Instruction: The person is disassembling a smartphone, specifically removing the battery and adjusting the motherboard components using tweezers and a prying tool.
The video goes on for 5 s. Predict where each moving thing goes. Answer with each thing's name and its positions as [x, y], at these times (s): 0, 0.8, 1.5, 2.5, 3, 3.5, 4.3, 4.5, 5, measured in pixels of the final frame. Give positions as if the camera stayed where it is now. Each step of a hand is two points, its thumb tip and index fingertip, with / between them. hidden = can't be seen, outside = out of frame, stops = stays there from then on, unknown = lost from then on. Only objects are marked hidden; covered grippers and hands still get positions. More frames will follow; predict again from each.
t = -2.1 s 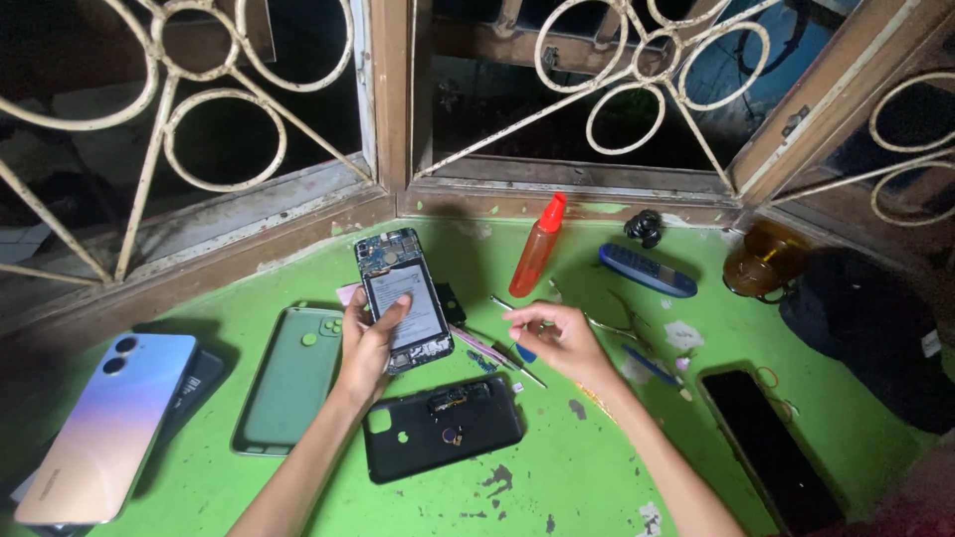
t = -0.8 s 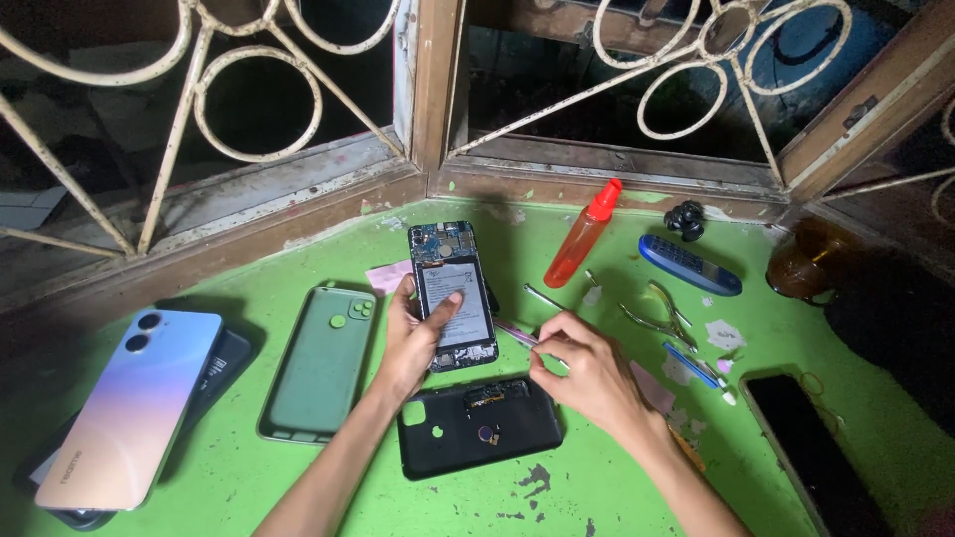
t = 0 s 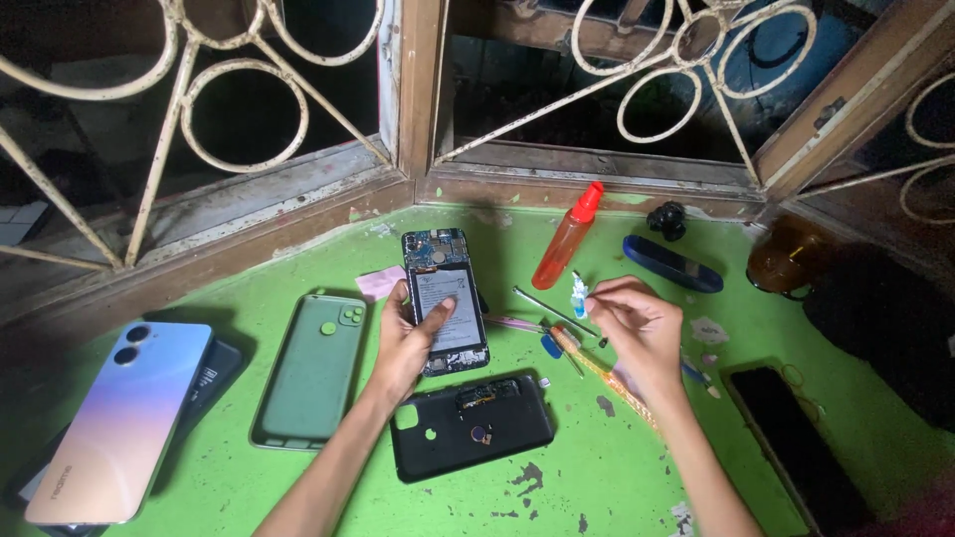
small blue circuit board: [579, 297] [581, 297] [512, 341] [470, 361] stops
left hand: [444, 305]/[425, 296] [431, 304]/[413, 296] [442, 297]/[395, 281] [458, 300]/[444, 283] stops
right hand: [590, 305]/[585, 298] [590, 310]/[582, 301] [531, 352]/[533, 340] [495, 376]/[488, 355] [500, 373]/[488, 359] [501, 371]/[491, 358] stops

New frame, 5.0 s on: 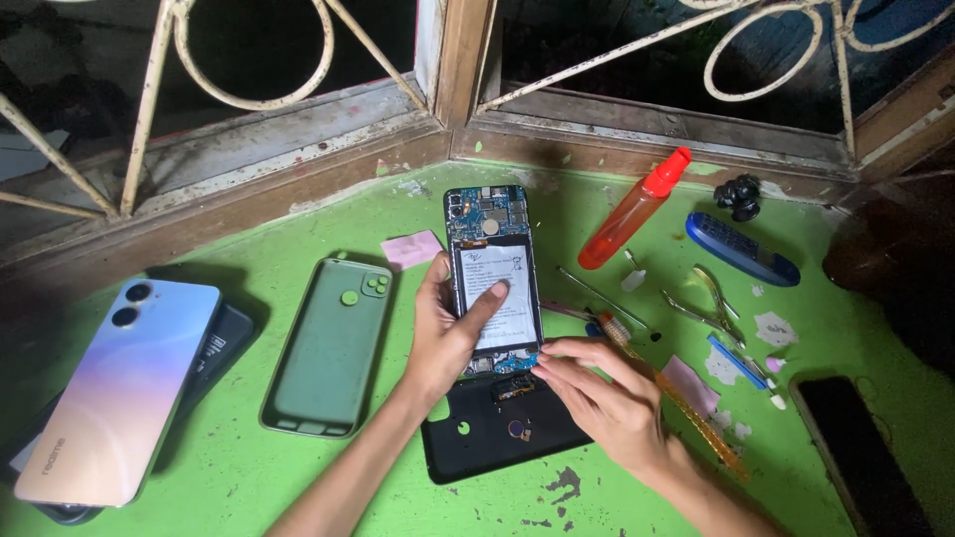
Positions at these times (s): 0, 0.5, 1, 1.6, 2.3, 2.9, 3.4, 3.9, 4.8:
opened smartphone with exposed battery: [492, 280] [492, 280] [498, 282] [496, 282] [497, 284] [503, 289] [503, 294] [534, 301] [531, 296]
small blue circuit board: [515, 362] [513, 362] [513, 369] [515, 367] [515, 369] [521, 370] [524, 363] [562, 360] [571, 375]
left hand: [505, 285]/[489, 267] [504, 284]/[488, 267] [510, 291]/[494, 271] [511, 290]/[493, 271] [510, 290]/[496, 277] [515, 292]/[503, 275] [526, 326]/[497, 274] [554, 358]/[554, 300] [557, 375]/[521, 292]
right hand: [538, 374]/[543, 358] [540, 372]/[538, 351] [537, 384]/[541, 363] [541, 380]/[541, 362] [542, 383]/[540, 359] [547, 380]/[552, 365] [548, 370]/[551, 355] [583, 370]/[588, 355] [582, 385]/[589, 359]

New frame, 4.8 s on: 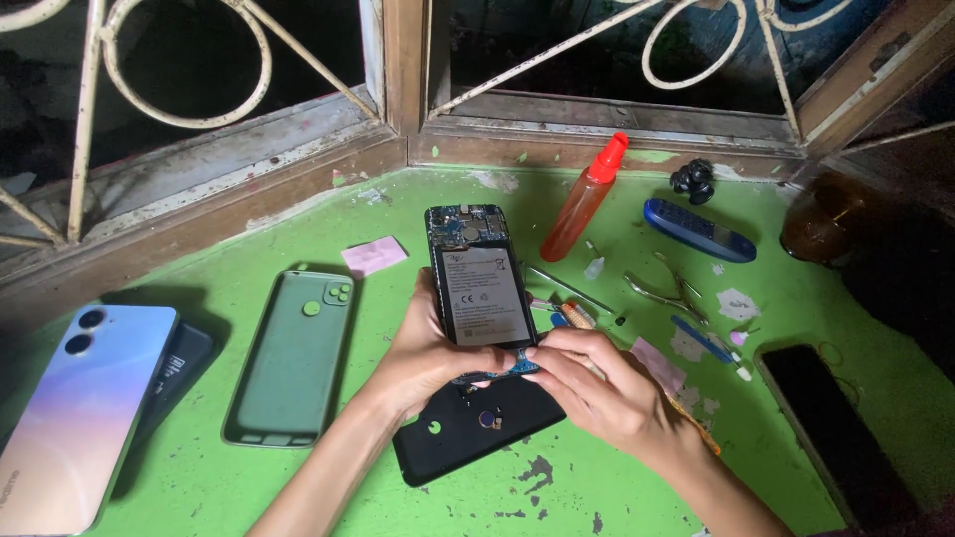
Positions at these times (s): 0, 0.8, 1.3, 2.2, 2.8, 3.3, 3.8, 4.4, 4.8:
opened smartphone with exposed battery: [480, 289] [473, 283] [469, 279] [460, 273] [477, 276] [477, 274] [484, 277] stops
small blue circuit board: [522, 362] [533, 360] [536, 356] [528, 344] [527, 356] stops
left hand: [510, 365]/[472, 287] [518, 371]/[463, 298] [530, 366]/[471, 291] [521, 354]/[452, 282] [507, 391]/[464, 282] [508, 389]/[466, 294] [509, 386]/[475, 284] [511, 395]/[482, 283] [513, 392]/[482, 282]
right hand: [535, 372]/[538, 345] [534, 358]/[543, 356] [535, 352]/[546, 342] [544, 352]/[543, 327] [544, 360]/[542, 342] [544, 363]/[543, 344] [537, 369]/[543, 353] stops

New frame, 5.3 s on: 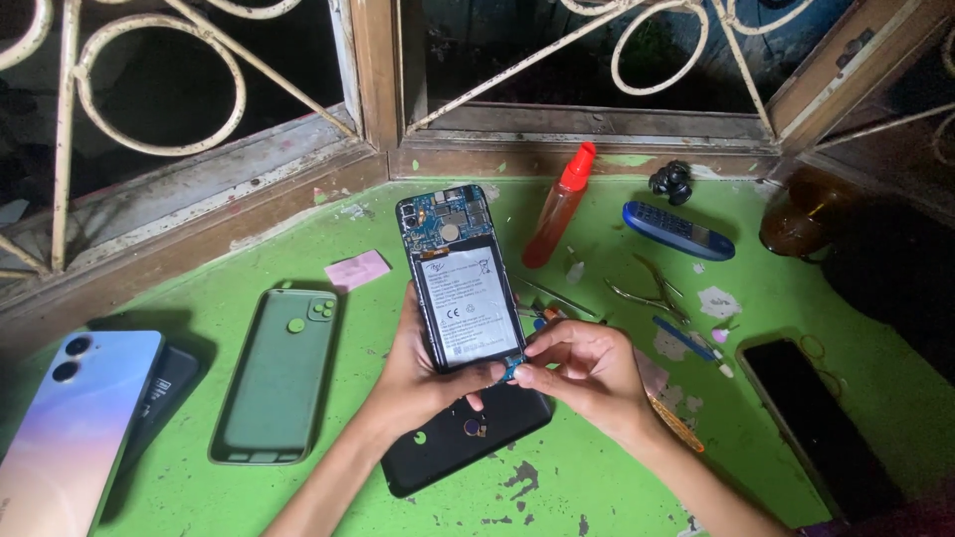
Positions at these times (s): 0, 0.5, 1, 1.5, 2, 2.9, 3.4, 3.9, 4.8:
opened smartphone with exposed battery: [460, 286] [447, 280] [447, 281] [450, 285] [453, 286] [468, 296] stops
small blue circuit board: [510, 368] [509, 356] [510, 358] [511, 369] [515, 370] [524, 381] [530, 392] stops
left hand: [500, 379]/[456, 292] [496, 363]/[439, 276] [497, 369]/[441, 288] [506, 368]/[447, 284] [505, 367]/[451, 284] [520, 377]/[465, 308] [526, 393]/[477, 317] [520, 389]/[474, 305] [516, 388]/[470, 295]
right hand: [519, 377]/[525, 356] [516, 370]/[519, 343] [515, 366]/[521, 343] [522, 383]/[520, 366] [523, 364]/[525, 349] [531, 358]/[528, 335] [537, 354]/[534, 340] [535, 370]/[532, 351] [540, 380]/[539, 350]

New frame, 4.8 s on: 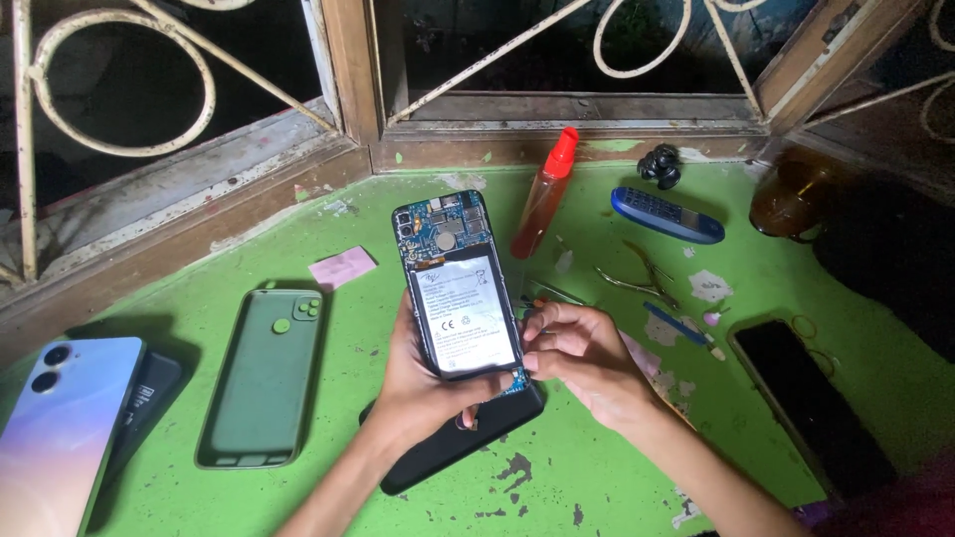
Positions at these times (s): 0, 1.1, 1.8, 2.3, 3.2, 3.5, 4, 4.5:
opened smartphone with exposed battery: [457, 292] [458, 293] [462, 295] [467, 300] [478, 309] [477, 306] [400, 268] [388, 259]
small blue circuit board: [515, 382] [518, 384] [519, 386] [523, 389] [529, 398] [528, 396] [460, 335] [448, 324]
left hand: [503, 380]/[454, 288] [506, 384]/[456, 289] [508, 388]/[459, 290] [510, 392]/[462, 300] [516, 400]/[476, 289] [511, 393]/[472, 292] [457, 340]/[403, 278] [444, 330]/[385, 264]
right hand: [527, 371]/[526, 341] [523, 356]/[527, 333] [527, 352]/[530, 331] [527, 349]/[531, 334] [533, 340]/[538, 327] [534, 333]/[537, 321] [618, 329]/[605, 316] [678, 338]/[670, 322]

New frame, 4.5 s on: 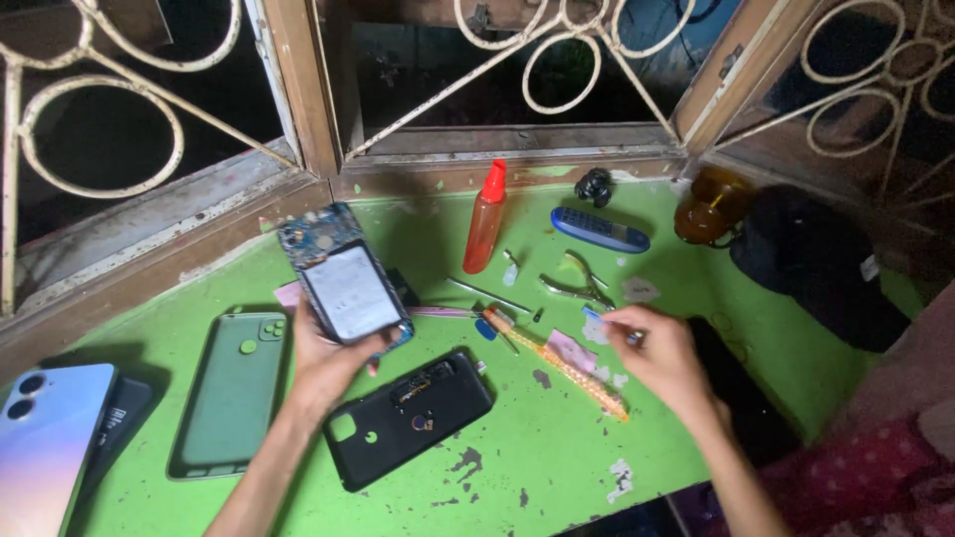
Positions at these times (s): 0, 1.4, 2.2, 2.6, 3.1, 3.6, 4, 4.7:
opened smartphone with exposed battery: [345, 280] [377, 299] [380, 302] [382, 302] [390, 308] stops
small blue circuit board: [401, 336] [442, 357] [445, 363] [447, 363] [453, 368] stops
pink tweezers: [440, 312] [532, 325] [521, 385] [523, 387] [525, 387] [530, 386] [536, 379] [538, 382]
left hand: [397, 340]/[343, 285] [433, 361]/[375, 297] [436, 365]/[379, 301] [437, 367]/[381, 301] [444, 369]/[390, 304] [444, 374]/[393, 306] stops
right hand: [609, 338]/[602, 324] [487, 342]/[502, 311] [476, 371]/[480, 365] [482, 369]/[485, 366] [483, 371]/[485, 368] [483, 369]/[487, 367] [488, 370]/[488, 359] [489, 371]/[491, 367]

